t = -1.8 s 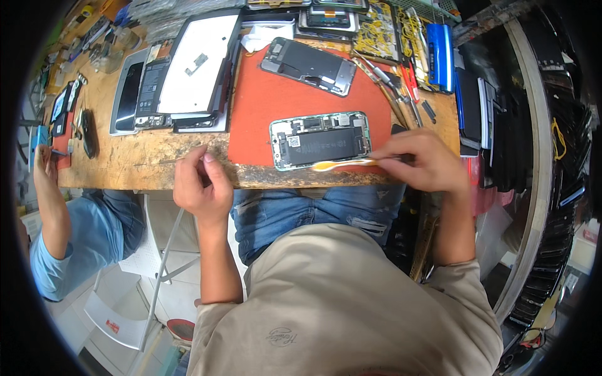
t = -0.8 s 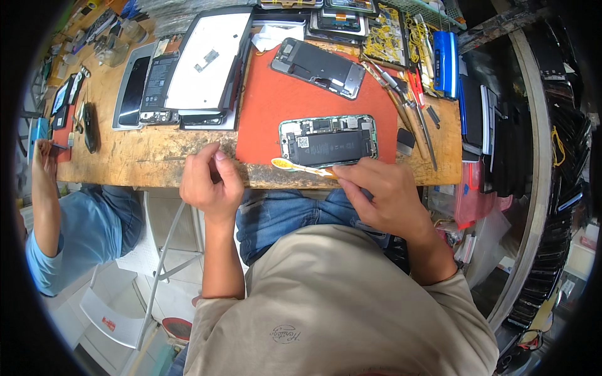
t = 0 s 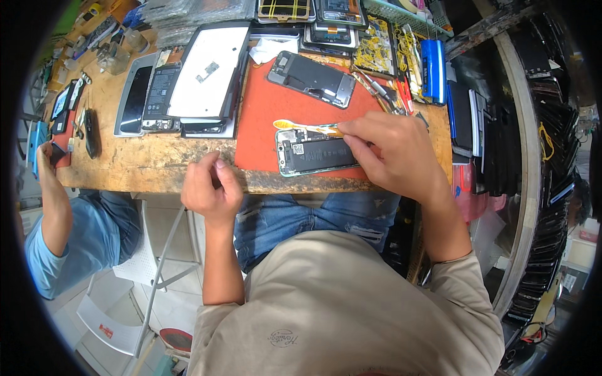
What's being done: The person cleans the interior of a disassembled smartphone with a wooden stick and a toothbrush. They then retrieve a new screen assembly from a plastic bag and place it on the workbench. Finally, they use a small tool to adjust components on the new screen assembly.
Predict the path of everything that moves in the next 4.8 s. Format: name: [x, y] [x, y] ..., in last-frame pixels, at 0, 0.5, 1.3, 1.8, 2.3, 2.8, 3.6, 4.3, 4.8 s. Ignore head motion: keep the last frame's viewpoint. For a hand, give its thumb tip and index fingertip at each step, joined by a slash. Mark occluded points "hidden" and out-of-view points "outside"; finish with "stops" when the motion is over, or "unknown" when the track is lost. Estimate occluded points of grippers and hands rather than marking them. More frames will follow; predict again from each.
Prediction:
orange and white toothbrush: [318, 128] [321, 130] [306, 179] [302, 191] [306, 201] [314, 207] [339, 212] [361, 122] [377, 134]
opened phone body with exposed battery: [318, 150] [319, 149] [327, 140] stops
left hand: [216, 158]/[217, 151] [295, 177]/[278, 113] [290, 189]/[243, 132] [287, 189]/[244, 135] [278, 186]/[249, 137] [273, 185]/[250, 139] [241, 176]/[242, 170] [310, 188]/[300, 156] [318, 172]/[305, 122]
right hand: [352, 141]/[345, 132] [348, 168]/[340, 150] [333, 207]/[324, 193] [328, 229]/[317, 208] [335, 243]/[325, 216] [343, 249]/[333, 226] [373, 236]/[362, 217] [380, 158]/[369, 139] [402, 155]/[396, 145]

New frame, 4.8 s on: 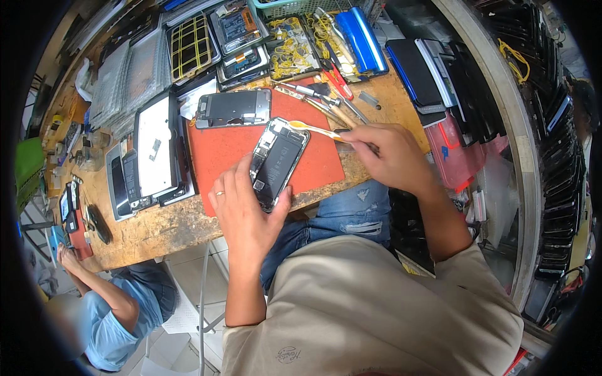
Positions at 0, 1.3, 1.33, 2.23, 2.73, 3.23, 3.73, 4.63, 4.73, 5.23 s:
orange and white toothbrush: [327, 133] [344, 149] [346, 142] [347, 133] [346, 94] [315, 50] stops
opened phone body with exposed battery: [278, 164] [275, 172] [273, 173] [255, 183] [244, 151] [257, 165] [259, 164] [244, 116] stops
old phone screen assembly: [234, 108] [234, 108] [234, 108] [234, 108] [234, 108] [234, 108] [234, 107] [298, 50] [292, 58] [260, 113]
left hand: [284, 192]/[249, 155] [270, 208]/[242, 159] [267, 208]/[240, 158] [226, 186]/[229, 180] [219, 171]/[228, 154] [265, 204]/[260, 195] [265, 191]/[253, 147] [252, 122]/[237, 83] [220, 93]/[223, 76] [181, 123]/[190, 105]
right hand: [358, 144]/[348, 136] [370, 176]/[358, 161] [373, 168]/[362, 151] [369, 155]/[366, 138] [366, 113]/[361, 94] [275, 114]/[269, 95] [264, 122]/[256, 90] [332, 112]/[378, 71] [328, 118]/[373, 80] [308, 152]/[329, 118]

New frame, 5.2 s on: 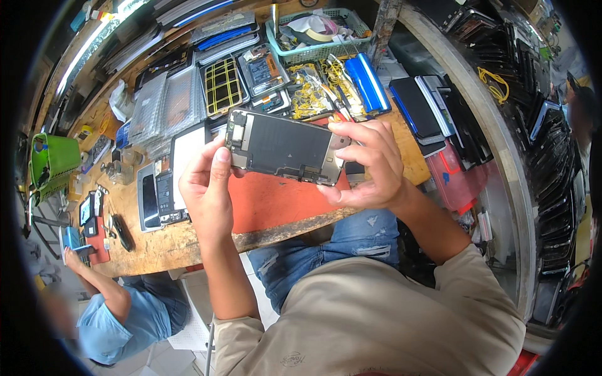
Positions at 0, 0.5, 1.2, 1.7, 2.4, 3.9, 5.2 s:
old phone screen assembly: [285, 147] [284, 160] [289, 168] [309, 186] [297, 147] [309, 147] [309, 147]
left hand: [221, 151]/[227, 137] [222, 165]/[226, 154] [235, 174]/[240, 162] [260, 187]/[264, 183] [270, 201]/[268, 198] [256, 192]/[264, 185] [267, 246]/[229, 203]
right hand: [323, 179]/[338, 151] [324, 191]/[338, 159] [326, 196]/[339, 167] [339, 209]/[332, 176] [299, 153]/[313, 113] unknown

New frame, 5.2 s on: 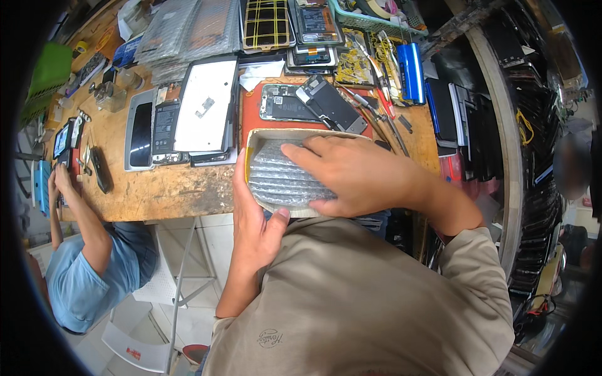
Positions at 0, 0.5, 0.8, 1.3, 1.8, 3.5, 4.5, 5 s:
yellow and white cardboard box: [306, 174] [316, 170] [316, 170] [316, 170] [316, 170] [449, 84] hidden hidden
bundle of bubble-wrapped screens: [293, 175] [321, 120] [312, 91] [267, 82] [287, 120] [434, 86] hidden hidden
bubble wrap sleeve: hidden hidden hidden [292, 76] [391, 56] [190, 141] [175, 86] [115, 176]
new phone screen assembly: hidden hidden hidden hidden [391, 58] [192, 145] [178, 91] [119, 180]
left hand: [281, 208]/[244, 152] [278, 188]/[210, 148] [300, 141]/[325, 100] [278, 118]/[278, 81] [267, 177]/[268, 126] [175, 152]/[186, 124] [152, 114]/[160, 92] [108, 203]/[109, 176]
right hand: [316, 206]/[290, 147] [336, 149]/[318, 83] [323, 78]/[299, 40] [324, 95]/[319, 82] [404, 57]/[396, 53] [441, 197]/[493, 188] unknown

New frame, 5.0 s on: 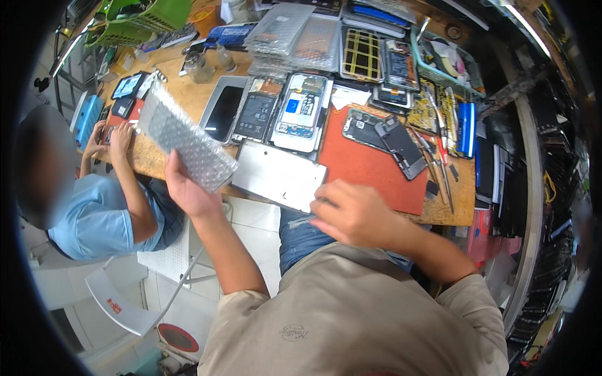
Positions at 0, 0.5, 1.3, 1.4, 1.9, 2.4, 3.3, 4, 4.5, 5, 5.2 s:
bubble wrap sleeve: [186, 137] [183, 183] [295, 170] [334, 166] [367, 161] [318, 153] [266, 166] [304, 177] [358, 192] [428, 154] [419, 153]
new phone screen assembly: [189, 142] [186, 185] [300, 174] [339, 169] [372, 165] [365, 166] [369, 173] [373, 179] stops
clear plastic bag: hidden hidden hidden hidden hidden [316, 155] [271, 181] [309, 183] [352, 172] [329, 186] [331, 186]
white rectangular tablet panel: [278, 176] [276, 175] [291, 107] stops
left hand: [169, 158]/[181, 134] [174, 192]/[178, 176] [293, 187]/[277, 163] [336, 188]/[317, 160] [334, 168]/[321, 154] [264, 160]/[259, 151] [209, 189]/[218, 194] [248, 168]/[241, 166] [307, 170]/[310, 172] [270, 165]/[281, 166] [277, 162]/[289, 164]
right hand: [327, 217]/[323, 204] [328, 219]/[318, 212] [350, 212]/[345, 195] [367, 203]/[359, 189] [402, 187]/[397, 189] [400, 177]/[394, 176] [404, 180]/[397, 173] [399, 199]/[400, 183] [391, 207]/[387, 197] [442, 177]/[433, 172] [438, 177]/[430, 173]

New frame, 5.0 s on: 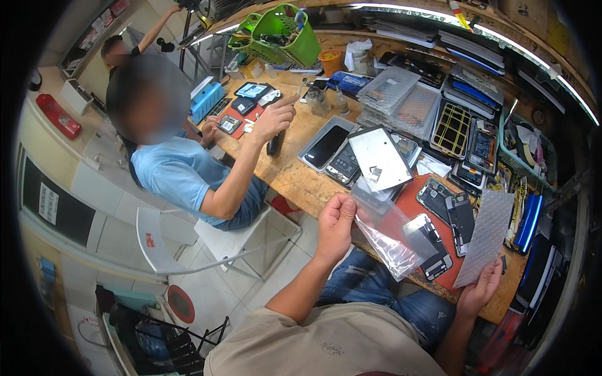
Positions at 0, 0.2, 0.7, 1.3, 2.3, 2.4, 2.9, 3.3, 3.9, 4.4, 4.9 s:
old phone screen assembly: [461, 223] [461, 223] [461, 223] [461, 223] [461, 223] [461, 223] [461, 223] [461, 223] [461, 223] [461, 223] [479, 239]
bubble wrap sleeve: [485, 239] [479, 236] [473, 238] [469, 240] hidden hidden hidden hidden hidden hidden hidden
new phone screen assembly: [428, 246] [428, 246] [428, 246] [428, 246] [428, 246] [428, 246] [428, 246] [428, 246] [427, 246] [410, 224] [431, 197]
clear plastic bag: [388, 235] [389, 236] [401, 249] [376, 259] [382, 277] [357, 293] hidden hidden hidden hidden hidden
left hand: [348, 199]/[357, 205] [355, 199]/[363, 205] [377, 214]/[382, 219] [376, 218]/[382, 233] [381, 245]/[385, 245] [382, 273]/[389, 278] [347, 246]/[347, 241] [327, 221]/[324, 216] [362, 269]/[364, 263] [394, 234]/[398, 236] [418, 200]/[418, 207]
right hand: [490, 264]/[485, 258] [488, 264]/[482, 259] [480, 269]/[479, 265] [478, 271]/[477, 266] unknown

